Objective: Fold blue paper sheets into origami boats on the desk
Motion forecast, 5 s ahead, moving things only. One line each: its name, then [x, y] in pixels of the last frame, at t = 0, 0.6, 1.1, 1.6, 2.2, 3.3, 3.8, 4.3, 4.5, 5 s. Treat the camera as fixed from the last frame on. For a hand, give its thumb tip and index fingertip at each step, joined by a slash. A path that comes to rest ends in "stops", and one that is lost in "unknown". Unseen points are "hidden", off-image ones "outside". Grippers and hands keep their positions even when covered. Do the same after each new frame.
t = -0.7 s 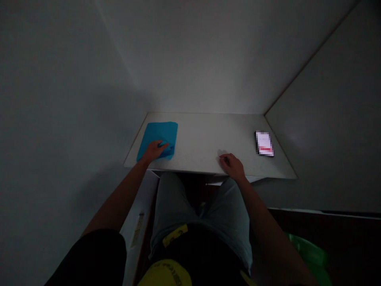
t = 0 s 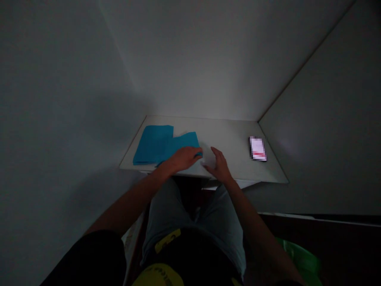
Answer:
blue paper sheet: [181, 145] [201, 160] [204, 154] [207, 154] [206, 150] [209, 153] [209, 159] [209, 156] [211, 156] [209, 163]
left hand: [200, 156]/[201, 156] [180, 192]/[187, 161] [190, 161]/[189, 162] [193, 155]/[189, 146] [203, 162]/[203, 153] [210, 174]/[213, 165] [206, 170]/[207, 168] [205, 164]/[204, 156] [208, 170]/[207, 159] [198, 176]/[203, 172]
right hand: [206, 164]/[211, 148] [218, 172]/[210, 166] [218, 168]/[214, 163] [222, 163]/[224, 159] [205, 157]/[203, 152] [214, 156]/[218, 149] [216, 183]/[217, 168] [209, 167]/[208, 160] [212, 164]/[211, 157] [212, 166]/[212, 161]

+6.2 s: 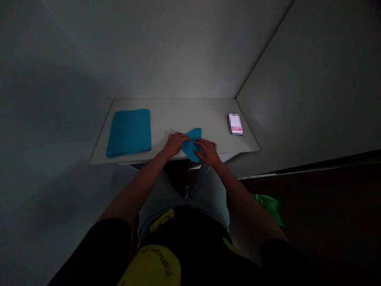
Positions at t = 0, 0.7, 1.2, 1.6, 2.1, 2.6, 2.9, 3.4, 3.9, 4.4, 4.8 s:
left hand: [182, 141]/[190, 141] [179, 146]/[184, 142] [177, 158]/[178, 149] [174, 155]/[177, 151] [174, 148]/[174, 145] [173, 150]/[173, 148] [171, 148]/[172, 141] [182, 159]/[186, 147] [174, 144]/[174, 142] [174, 146]/[172, 137] [169, 148]/[172, 141]
right hand: [195, 150]/[193, 143] [192, 148]/[190, 141] [197, 157]/[195, 147] [199, 154]/[196, 148] [200, 143]/[199, 144] [198, 144]/[197, 142] [199, 143]/[198, 137] [194, 159]/[193, 146] [199, 145]/[199, 143] [199, 140]/[199, 130] [199, 144]/[197, 141]

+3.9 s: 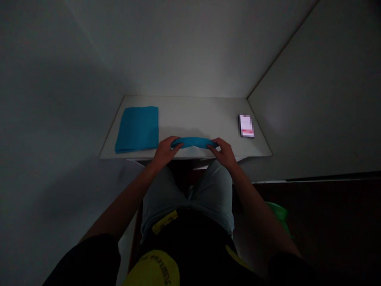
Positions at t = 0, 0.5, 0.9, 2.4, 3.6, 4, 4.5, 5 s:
blue paper sheet: [194, 142] [193, 144] [194, 145] [194, 145] [193, 140] [194, 144] [194, 134] [194, 135]
left hand: [182, 144]/[181, 141] [181, 146]/[180, 136] [176, 147]/[180, 140] [182, 140]/[178, 140] [180, 136]/[176, 135] [175, 139]/[178, 136] [179, 137]/[176, 136] [182, 142]/[177, 138]
right hand: [208, 146]/[207, 144] [207, 141]/[207, 131] [207, 145]/[205, 142] [208, 146]/[211, 136] [207, 140]/[209, 137] [211, 139]/[208, 137] [208, 139]/[210, 139] [206, 142]/[207, 137]

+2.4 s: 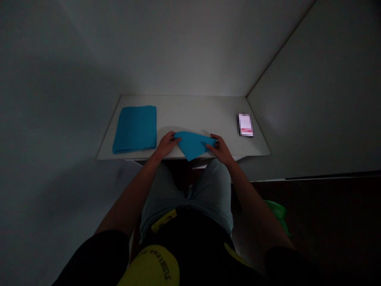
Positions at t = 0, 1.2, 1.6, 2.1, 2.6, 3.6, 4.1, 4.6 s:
blue paper sheet: [193, 145] [191, 140] [193, 143] [193, 133] [192, 134] [194, 137] [189, 139] [189, 141]
left hand: [181, 139]/[177, 139] [178, 136]/[175, 134] [173, 138]/[177, 135] [178, 137]/[174, 136] [180, 141]/[176, 137] [181, 138]/[176, 139] [185, 145]/[181, 145] [183, 145]/[184, 144]
right hand: [207, 146]/[210, 135] [206, 139]/[207, 136] [209, 138]/[207, 136] [206, 139]/[208, 139] [204, 141]/[206, 136] [204, 141]/[207, 136] [196, 137]/[194, 133] [197, 145]/[195, 140]

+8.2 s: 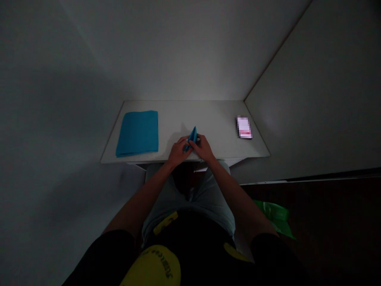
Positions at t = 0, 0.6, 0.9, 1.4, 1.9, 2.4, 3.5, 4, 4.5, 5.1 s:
blue paper sheet: [192, 138] [191, 142] [191, 143] [190, 147] [192, 137] [190, 141] [189, 147] [204, 132] [218, 123] [232, 113]
left hand: [191, 148]/[190, 148] [185, 144]/[187, 137] [187, 145]/[187, 140] [189, 141]/[187, 143] [178, 133]/[175, 138] [188, 144]/[185, 141] [171, 133]/[178, 142] [175, 134]/[178, 136] [181, 136]/[182, 140] [174, 143]/[170, 139]
right hand: [189, 142]/[193, 134] [197, 142]/[194, 140] [198, 143]/[194, 142] [194, 143]/[195, 145] [206, 135]/[207, 137] [196, 143]/[203, 137] [201, 158]/[197, 152] [217, 145]/[212, 141] unknown

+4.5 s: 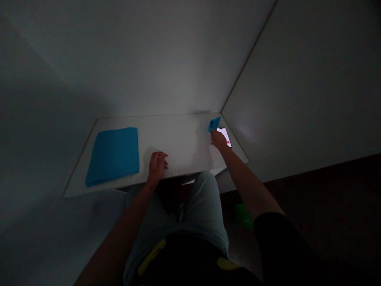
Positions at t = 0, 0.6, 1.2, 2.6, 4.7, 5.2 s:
blue paper sheet: [200, 135] [212, 124] stops
blue paper sheet: [114, 154] [114, 154] [114, 153] [177, 161] [175, 154] [175, 155]
left hand: [164, 153]/[166, 156] [157, 162]/[152, 158] [125, 169]/[127, 167] [172, 201]/[172, 169] unknown

